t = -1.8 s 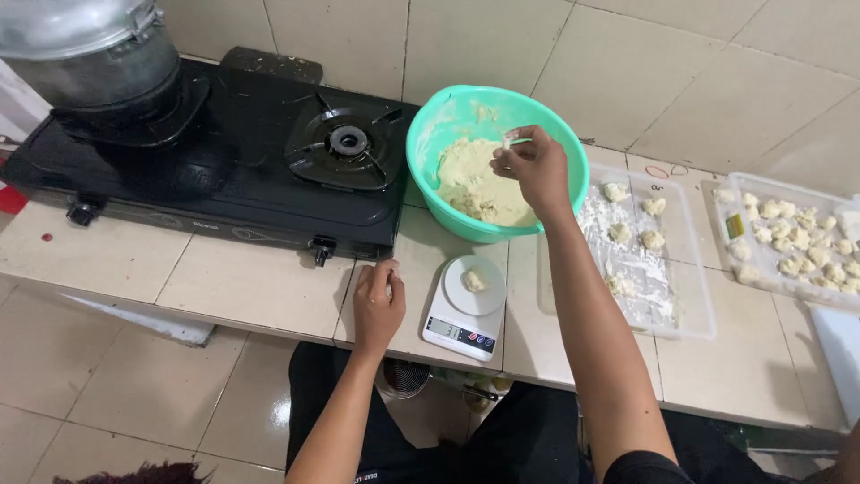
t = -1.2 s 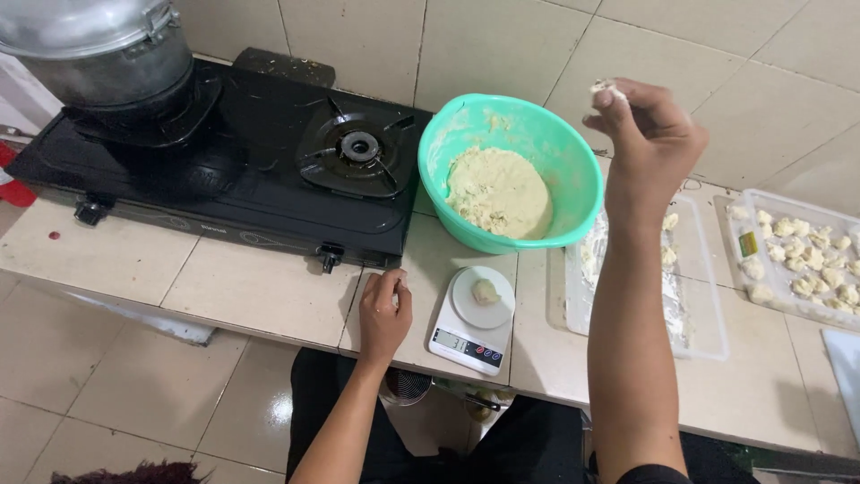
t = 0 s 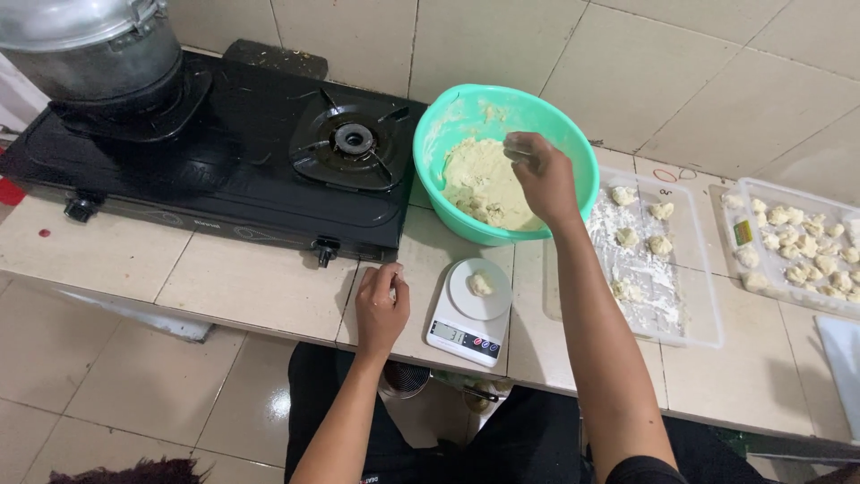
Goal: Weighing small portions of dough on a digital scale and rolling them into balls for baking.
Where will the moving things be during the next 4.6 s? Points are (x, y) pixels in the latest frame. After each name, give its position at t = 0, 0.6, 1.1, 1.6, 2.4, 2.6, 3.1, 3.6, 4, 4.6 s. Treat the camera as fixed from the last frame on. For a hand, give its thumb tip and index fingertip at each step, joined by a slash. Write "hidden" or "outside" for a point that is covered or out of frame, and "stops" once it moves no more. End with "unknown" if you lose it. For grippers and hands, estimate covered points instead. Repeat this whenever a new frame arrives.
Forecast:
small dough ball: (480, 284) (552, 270) (606, 260) (585, 277) stops
left hand: (396, 278)/(402, 272) (397, 280)/(402, 269) (396, 279)/(401, 272) (397, 279)/(404, 272) (399, 277)/(405, 272) (398, 278)/(404, 272) (398, 280)/(404, 274) (398, 280)/(406, 275) (397, 280)/(403, 274) (525, 282)/(531, 269)
right hand: (517, 163)/(509, 139) (473, 289)/(477, 273) (630, 263)/(623, 242) (628, 258)/(633, 253) (597, 286)/(611, 279) (598, 297)/(600, 293) (570, 262)/(585, 250) (609, 235)/(611, 241) (577, 263)/(579, 253) (616, 237)/(616, 249)

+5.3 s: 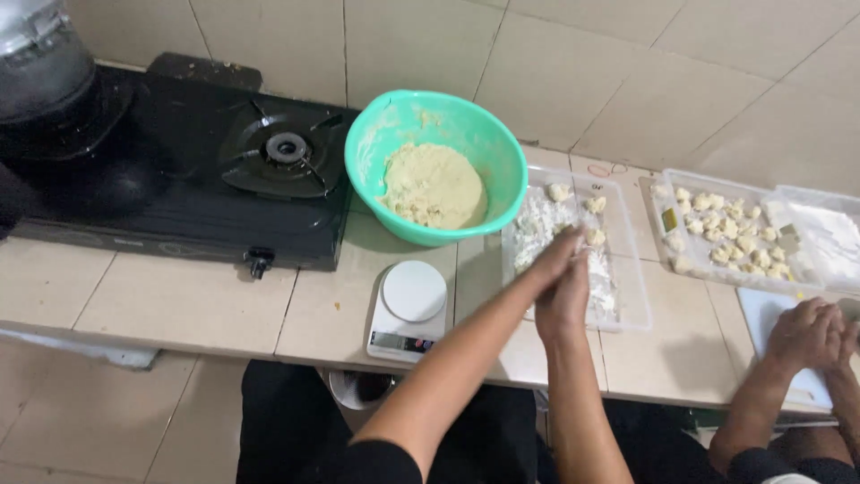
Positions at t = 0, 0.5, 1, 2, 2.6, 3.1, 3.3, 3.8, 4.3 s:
small dough ball: hidden hidden hidden hidden (424, 148) (460, 101) (448, 99) (434, 152) (431, 201)
left hand: (586, 238)/(586, 226) (480, 192)/(477, 190) (402, 176)/(399, 185) (399, 151)/(397, 140) (425, 167)/(417, 132) (417, 184)/(410, 160) (423, 119)/(421, 86) (424, 120)/(428, 143) (410, 145)/(451, 153)
right hand: (566, 273)/(557, 258) (536, 166)/(545, 168) (408, 199)/(410, 194) (399, 203)/(402, 179) (428, 146)/(425, 146) (468, 94)/(462, 96) (470, 106)/(462, 97) (426, 157)/(455, 146) (436, 194)/(430, 154)

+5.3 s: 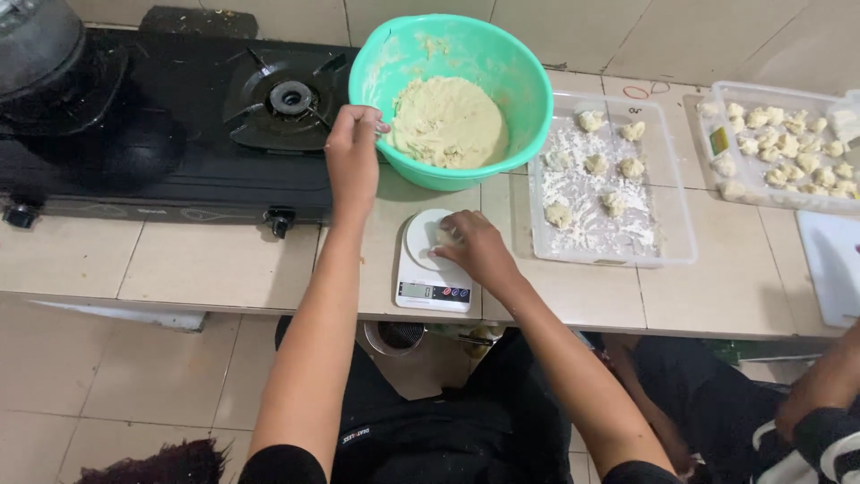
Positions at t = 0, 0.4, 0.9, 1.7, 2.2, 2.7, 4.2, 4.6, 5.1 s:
small dough ball: (447, 238) (444, 239) (444, 239) (505, 197) (653, 195) hidden (653, 213) stops
small dough ball: (630, 167) (630, 167) (630, 167) (630, 167) (630, 167) (629, 168) (640, 146) stops
small dough ball: (595, 164) (595, 164) (595, 164) (595, 164) (595, 164) (595, 164) (596, 142) stops
left hand: (373, 115)/(378, 117) (371, 199)/(380, 206) (367, 217)/(375, 221) (366, 226)/(373, 229) (370, 229)/(379, 232) (369, 232)/(376, 232) stops
right hand: (437, 251)/(443, 226) (502, 205)/(494, 197) (536, 204)/(533, 207) (507, 200)/(506, 192) (645, 206)/(656, 186) (625, 177)/(632, 166) (604, 159)/(598, 144) (543, 175)/(545, 152) (553, 163)/(556, 167)

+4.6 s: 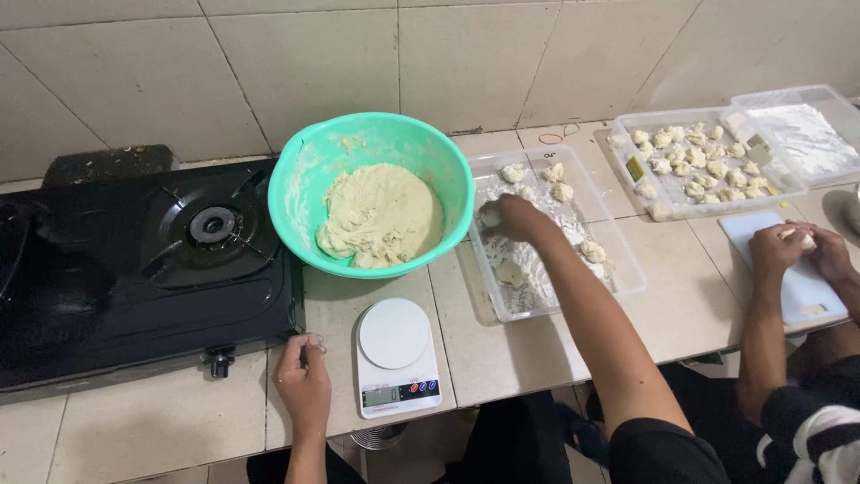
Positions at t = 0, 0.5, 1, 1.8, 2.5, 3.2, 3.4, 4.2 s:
right hand: (482, 237)/(479, 213) (491, 220)/(494, 225) (496, 260)/(502, 230) (502, 237)/(486, 209) (536, 229)/(537, 239) (597, 240)/(590, 246) (579, 209)/(579, 196) (510, 159)/(522, 163)

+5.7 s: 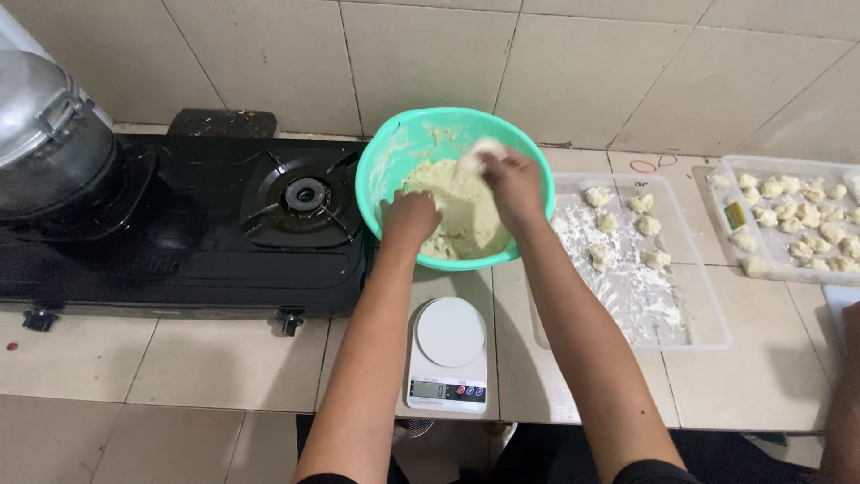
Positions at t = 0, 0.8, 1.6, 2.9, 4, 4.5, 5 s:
small dough ball: (481, 155) (448, 187) (467, 183) (458, 333) (449, 334) (449, 326) (456, 328)
left hand: (443, 210)/(427, 202) (461, 194)/(467, 172) (467, 157)/(467, 138) (407, 285)/(419, 291) (371, 329)/(372, 325) (449, 357)/(451, 303) (455, 341)/(458, 323)
right hand: (479, 155)/(481, 151) (455, 181)/(491, 143) (476, 165)/(469, 179) (453, 328)/(469, 304) (508, 319)/(508, 316) (456, 342)/(450, 322) (462, 323)/(463, 315)

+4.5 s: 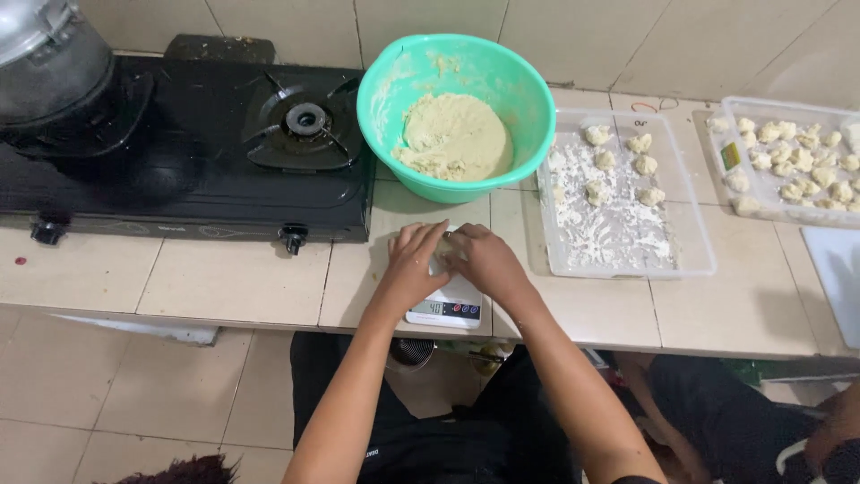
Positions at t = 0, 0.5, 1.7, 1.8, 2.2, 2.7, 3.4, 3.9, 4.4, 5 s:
torn bit of dough: hidden hidden (507, 255) (507, 256) (524, 254) (514, 238) (500, 108) hidden hidden hidden
left hand: (446, 275)/(449, 224) (452, 260)/(456, 243) (454, 250)/(442, 222) (451, 244)/(442, 230) (401, 217)/(409, 226) (377, 220)/(389, 229) (376, 241)/(383, 252) (378, 246)/(384, 256) stops
right hand: (453, 261)/(449, 243) (460, 243)/(461, 238) (509, 261)/(504, 246) (511, 263)/(505, 249) (533, 261)/(519, 245) (553, 264)/(524, 239) (476, 118)/(496, 103) (486, 94)/(498, 85) (448, 267)/(439, 254) (587, 255)/(591, 232)

